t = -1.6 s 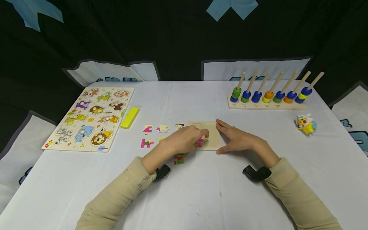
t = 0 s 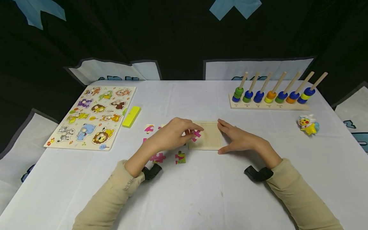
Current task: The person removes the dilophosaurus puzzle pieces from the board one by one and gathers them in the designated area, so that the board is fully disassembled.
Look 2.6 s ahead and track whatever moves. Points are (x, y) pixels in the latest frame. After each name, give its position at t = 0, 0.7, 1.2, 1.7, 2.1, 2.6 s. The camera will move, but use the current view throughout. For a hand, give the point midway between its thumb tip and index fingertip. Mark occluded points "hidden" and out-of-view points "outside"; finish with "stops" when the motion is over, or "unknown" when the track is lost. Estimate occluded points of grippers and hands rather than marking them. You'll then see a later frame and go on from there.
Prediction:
pink jigsaw puzzle piece: (195, 135) (165, 135) (144, 151) (141, 157) (141, 158) hidden
left hand: (194, 133) (163, 134) (142, 149) (139, 154) (140, 154) unknown

